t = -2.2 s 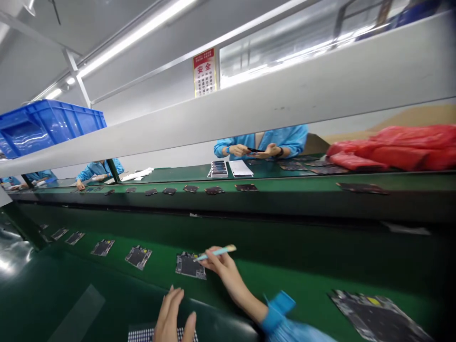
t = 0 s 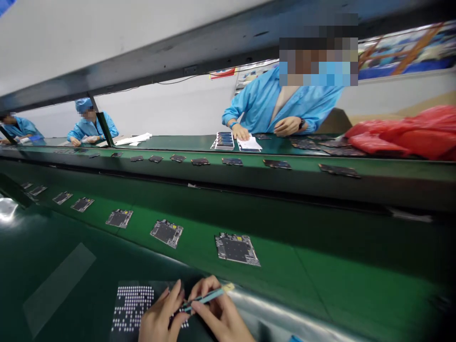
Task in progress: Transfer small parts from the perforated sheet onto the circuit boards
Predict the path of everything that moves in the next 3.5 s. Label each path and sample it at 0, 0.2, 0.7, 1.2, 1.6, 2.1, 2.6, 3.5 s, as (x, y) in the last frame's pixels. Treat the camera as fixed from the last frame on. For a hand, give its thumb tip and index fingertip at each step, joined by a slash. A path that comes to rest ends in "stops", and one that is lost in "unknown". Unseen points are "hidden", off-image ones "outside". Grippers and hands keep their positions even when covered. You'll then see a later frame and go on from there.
light blue tweezers with yellow end: (209, 296) (210, 298) (219, 272) (202, 219) (211, 223) (225, 227) (218, 248) (195, 301)
clear sheet of small white dots: (147, 308) (146, 310) (147, 308) (150, 309) (150, 309) (150, 309) (150, 309) (146, 317)
left hand: (180, 308)/(179, 282) (180, 307)/(179, 282) (179, 309)/(179, 282) (192, 252)/(187, 235) (200, 253)/(195, 239) (214, 257)/(207, 242) (149, 279)/(149, 261) (166, 313)/(164, 285)
right hand: (195, 298)/(202, 300) (195, 299)/(201, 302) (208, 269)/(216, 272) (193, 213)/(199, 218) (201, 219)/(206, 222) (215, 220)/(222, 223) (211, 243)/(214, 245) (184, 302)/(187, 307)

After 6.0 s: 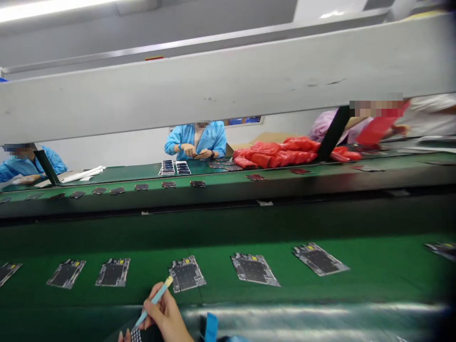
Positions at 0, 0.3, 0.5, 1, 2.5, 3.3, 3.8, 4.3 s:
light blue tweezers with yellow end: (155, 301) (157, 305) (156, 323) (155, 329) (171, 249) (146, 319) (146, 332) (146, 324)
right hand: (144, 301)/(151, 300) (147, 311)/(153, 309) (145, 327)/(151, 328) (143, 336)/outside (162, 249)/(170, 247) (138, 324)/(144, 323) (135, 341)/outside (137, 329)/(142, 335)

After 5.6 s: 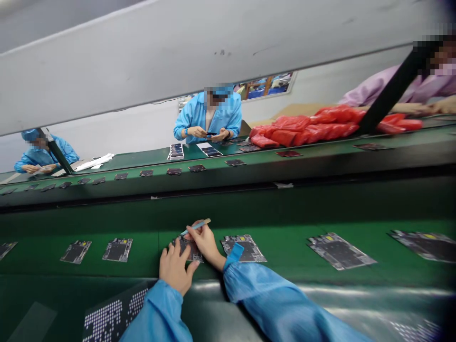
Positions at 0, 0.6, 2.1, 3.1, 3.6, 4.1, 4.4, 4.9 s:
light blue tweezers with yellow end: (196, 227) (161, 270) (178, 235) (190, 226) (159, 296) (163, 300) (163, 302) (173, 257)
clear sheet of small white dots: (117, 317) (126, 323) (118, 323) (107, 331) (121, 324) (120, 333) (119, 331) (121, 326)
left hand: (192, 260)/(188, 246) (127, 314)/(124, 291) (139, 308)/(137, 281) (175, 262)/(166, 240) (145, 323)/(140, 295) (142, 323)/(122, 292) (141, 325)/(119, 294) (140, 325)/(127, 294)
right hand: (187, 224)/(195, 225) (159, 262)/(164, 261) (168, 232)/(175, 233) (180, 224)/(187, 225) (147, 304)/(154, 303) (152, 310)/(158, 312) (152, 310)/(157, 313) (162, 259)/(172, 257)

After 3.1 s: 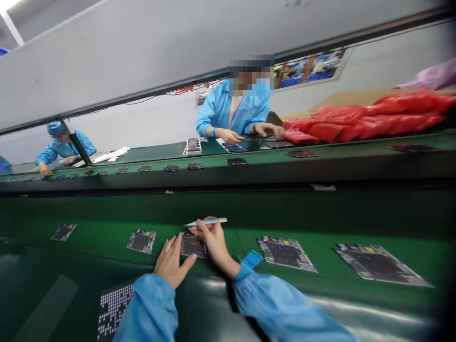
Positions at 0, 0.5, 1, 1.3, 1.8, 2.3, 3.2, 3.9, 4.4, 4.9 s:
light blue tweezers with yellow end: (207, 222) (172, 286) (176, 291) (176, 292) (188, 251) (193, 226) (216, 237) (179, 276) (183, 275) (180, 295)
clear sheet of small white dots: (121, 309) (134, 305) (133, 313) (133, 312) (135, 307) (126, 305) (126, 305) (148, 307) (142, 315) (139, 320)
left hand: (189, 256)/(180, 234) (156, 308)/(153, 282) (154, 308)/(137, 277) (153, 309)/(133, 278) (152, 310)/(140, 279) (185, 259)/(181, 242) (173, 265)/(175, 266) (159, 312)/(153, 284) (167, 323)/(160, 290) (161, 321)/(150, 290)
right hand: (197, 219)/(203, 221) (161, 292)/(167, 292) (165, 298)/(171, 301) (165, 298)/(170, 301) (176, 251)/(186, 251) (183, 223)/(191, 224) (204, 233)/(211, 234) (170, 276)/(175, 274) (171, 280)/(181, 279) (168, 302)/(176, 304)

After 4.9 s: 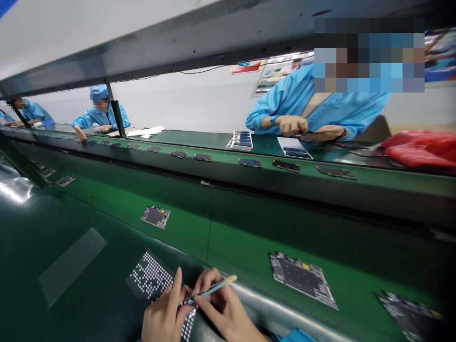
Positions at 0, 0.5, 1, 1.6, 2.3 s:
light blue tweezers with yellow end: (212, 289) (214, 283) (213, 286) (227, 251) (210, 217)
clear sheet of small white dots: (163, 294) (164, 293) (163, 293) (160, 287) (158, 279)
left hand: (184, 302)/(178, 271) (184, 302)/(180, 272) (184, 302)/(179, 273) (181, 294)/(179, 267) (198, 246)/(196, 229)
right hand: (199, 291)/(205, 295) (200, 284)/(207, 286) (198, 287)/(205, 291) (220, 246)/(224, 252) (201, 215)/(208, 216)

